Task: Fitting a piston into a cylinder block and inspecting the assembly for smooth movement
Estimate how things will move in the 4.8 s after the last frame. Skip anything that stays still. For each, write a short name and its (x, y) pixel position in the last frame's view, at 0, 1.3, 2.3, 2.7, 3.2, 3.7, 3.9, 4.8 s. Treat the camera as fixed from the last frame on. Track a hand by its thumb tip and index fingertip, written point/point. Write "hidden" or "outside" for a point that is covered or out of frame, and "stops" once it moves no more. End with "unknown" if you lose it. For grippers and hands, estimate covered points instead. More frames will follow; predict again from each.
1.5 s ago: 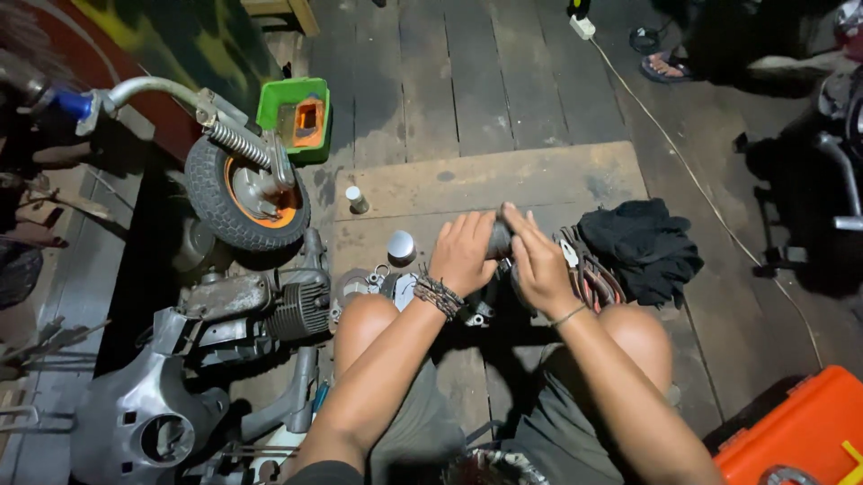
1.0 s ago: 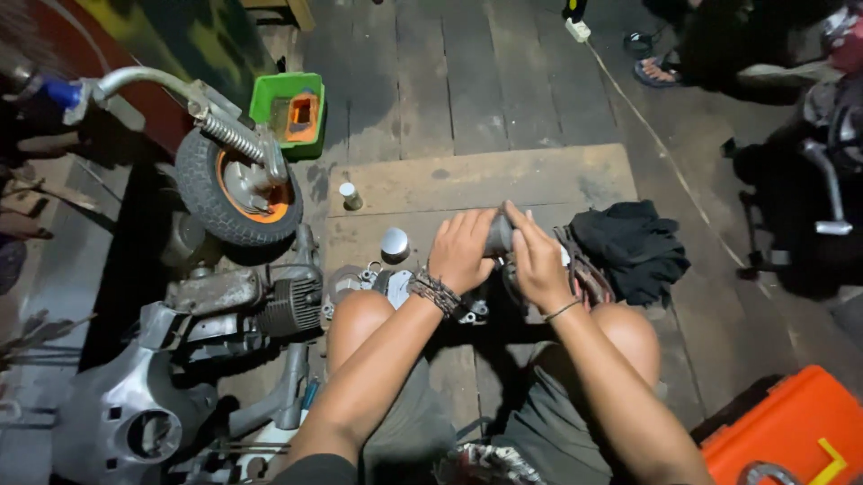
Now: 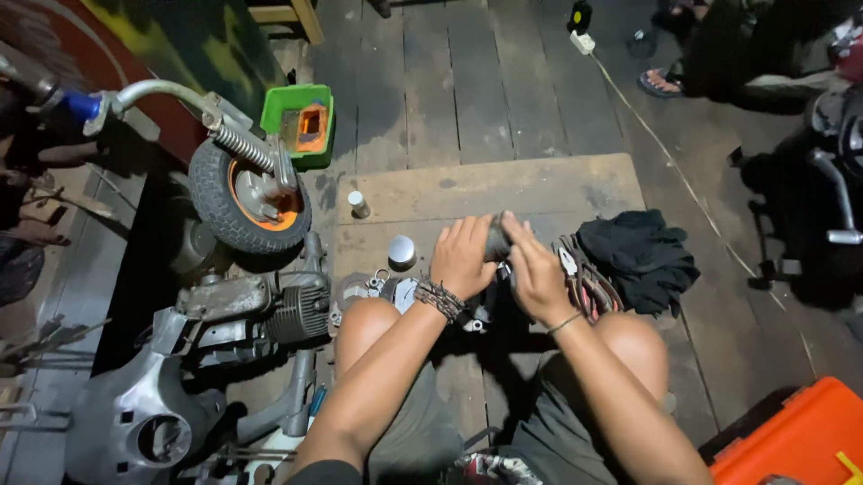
dark flat abrasive stick: (502, 222) hidden hidden hidden hidden (499, 221) (502, 217) (520, 216)
right hand: (517, 247)/(502, 222) (509, 236)/(495, 213) (505, 244)/(491, 221) (509, 238)/(495, 215) (513, 236)/(498, 213) (514, 245)/(501, 216) (510, 240)/(499, 216) (535, 221)/(520, 205)

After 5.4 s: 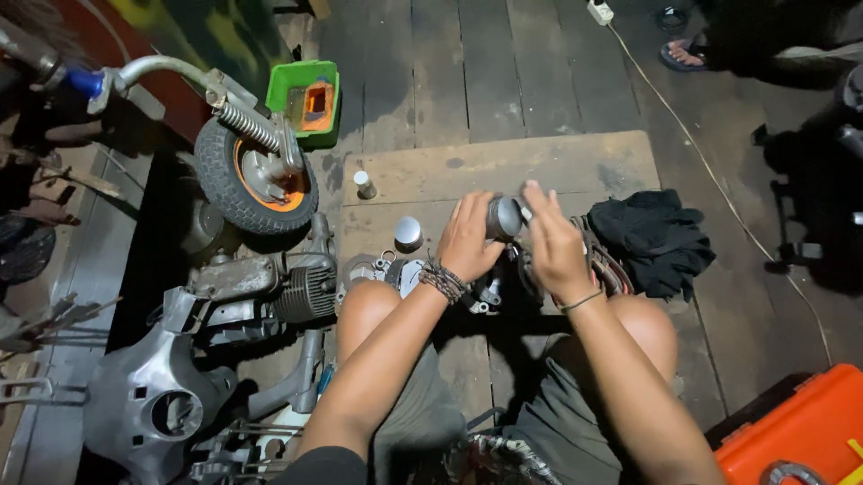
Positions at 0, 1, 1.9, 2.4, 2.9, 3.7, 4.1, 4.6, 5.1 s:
dark flat abrasive stick: (525, 206) hidden (514, 197) (532, 197) (505, 203) (515, 193) (527, 202) (520, 202) (513, 202)
right hand: (535, 215)/(523, 187) (514, 225)/(500, 199) (525, 219)/(511, 193) (544, 212)/(531, 186) (519, 227)/(505, 200) (523, 215)/(512, 188) (539, 214)/(525, 191) (498, 238)/(487, 211) (504, 234)/(492, 209)

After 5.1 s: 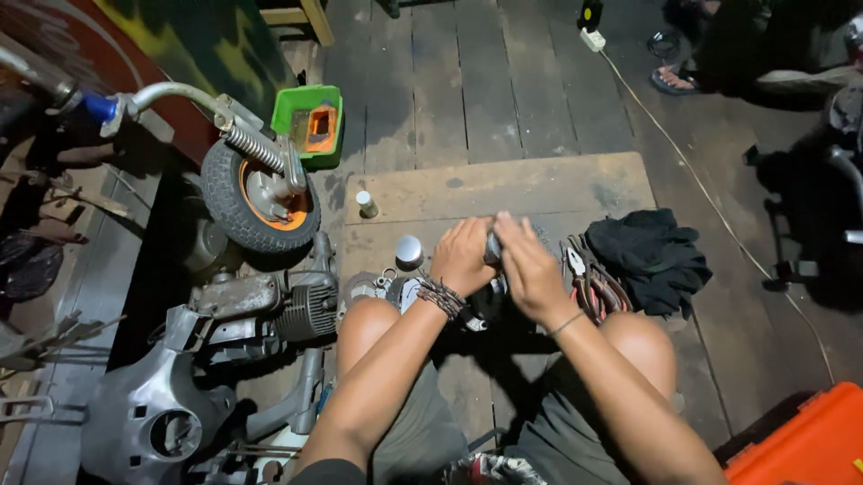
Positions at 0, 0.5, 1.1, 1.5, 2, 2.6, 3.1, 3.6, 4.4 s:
right hand: (504, 251)/(491, 226) (511, 242)/(501, 218) (509, 243)/(498, 219) (538, 231)/(523, 212) (503, 254)/(491, 227) (496, 264)/(483, 237) (506, 251)/(493, 225) stops

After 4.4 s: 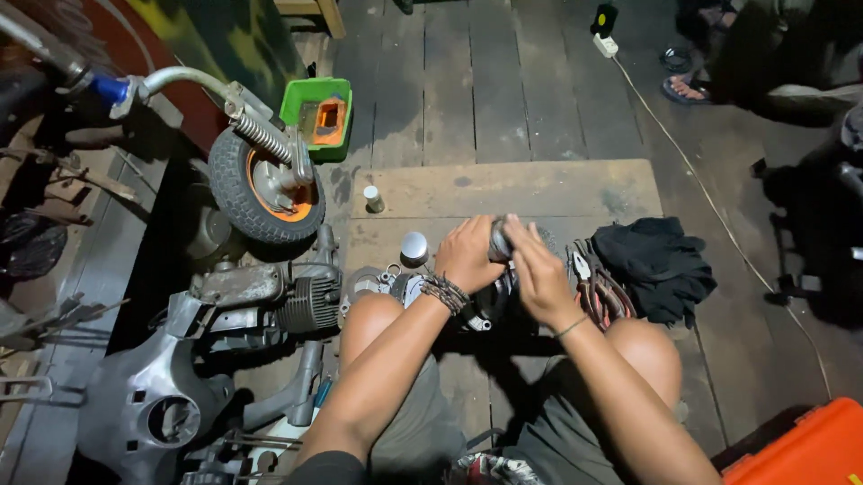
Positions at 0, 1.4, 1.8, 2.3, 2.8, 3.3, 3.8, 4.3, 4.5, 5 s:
dark flat abrasive stick: hidden hidden (509, 218) (522, 219) (534, 219) (506, 227) (520, 224) (536, 217) (532, 219) (523, 224)
left hand: (501, 259)/(495, 225) (498, 254)/(494, 223) (505, 257)/(498, 226) (496, 253)/(492, 222) (505, 259)/(493, 203) (504, 261)/(498, 224) (509, 261)/(507, 225) (511, 251)/(496, 203) (503, 253)/(502, 220) (504, 252)/(495, 216)
right hand: (515, 251)/(501, 224) (510, 254)/(498, 228) (517, 243)/(506, 216) (507, 253)/(496, 225) (544, 231)/(532, 208) (517, 253)/(505, 225) (533, 236)/(519, 216) (543, 237)/(533, 209) (505, 259)/(492, 232) (538, 230)/(522, 213)

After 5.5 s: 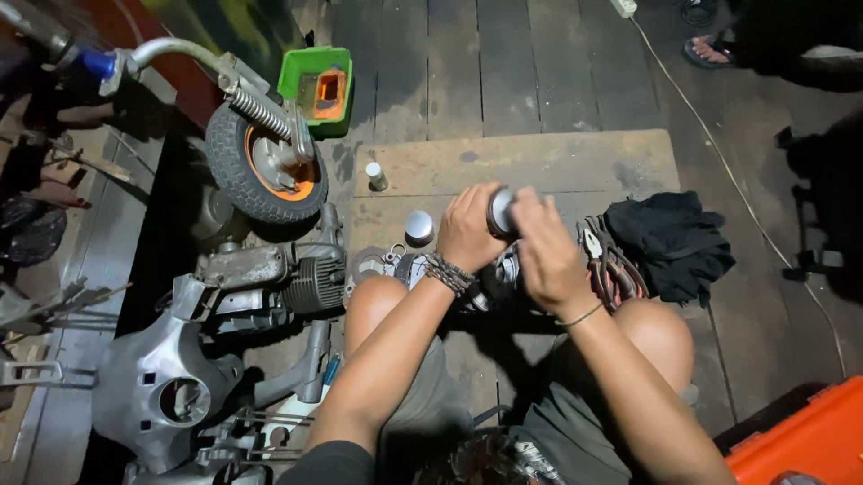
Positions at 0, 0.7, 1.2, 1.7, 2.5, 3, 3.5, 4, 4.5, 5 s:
grey metal piston: (502, 212) (507, 227) (497, 233) (511, 222) (503, 215) (511, 220) (503, 218) (499, 213) (509, 218) (509, 216)
dark flat abrasive stick: (528, 203) (516, 205) (529, 205) (542, 205) (543, 201) (543, 199) (558, 193) (553, 197) (526, 211) (533, 208)
left hand: (516, 219)/(500, 190) (511, 237)/(509, 207) (502, 243)/(503, 208) (514, 245)/(509, 201) (504, 239)/(500, 197) (513, 241)/(505, 201) (511, 233)/(497, 196) (514, 227)/(496, 188) (518, 232)/(508, 197) (520, 233)/(504, 194)
right hand: (526, 237)/(514, 207) (523, 228)/(512, 199) (511, 243)/(493, 218) (552, 222)/(540, 190) (531, 240)/(519, 209) (549, 216)/(540, 188) (561, 214)/(557, 182) (561, 215)/(553, 184) (533, 233)/(526, 201) (542, 231)/(535, 199)

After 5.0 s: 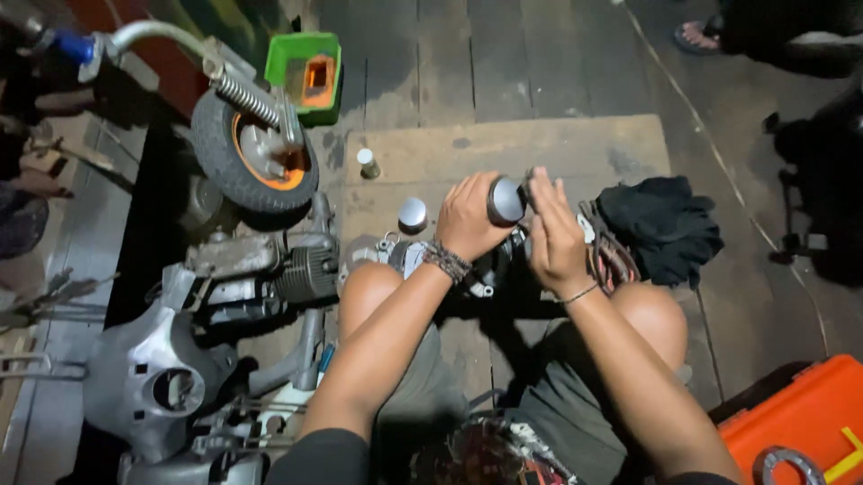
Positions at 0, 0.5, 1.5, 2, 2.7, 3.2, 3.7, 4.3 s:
grey metal piston: (504, 201) (500, 202) (504, 206) (498, 206) (503, 212) (493, 201) (488, 187) (498, 207)
dark flat abrasive stick: (529, 191) (524, 190) (515, 189) (510, 187) (509, 189) (525, 185) (541, 180) (503, 193)
left hand: (515, 218)/(499, 178) (491, 212)/(497, 178) (499, 233)/(498, 191) (497, 233)/(492, 192) (501, 237)/(496, 204) (494, 229)/(486, 193) (502, 209)/(478, 172) (507, 216)/(494, 201)
right hand: (538, 214)/(530, 182) (509, 225)/(504, 192) (520, 213)/(512, 183) (517, 210)/(507, 182) (519, 210)/(508, 184) (510, 218)/(499, 189) (555, 197)/(541, 169) (511, 217)/(501, 189)

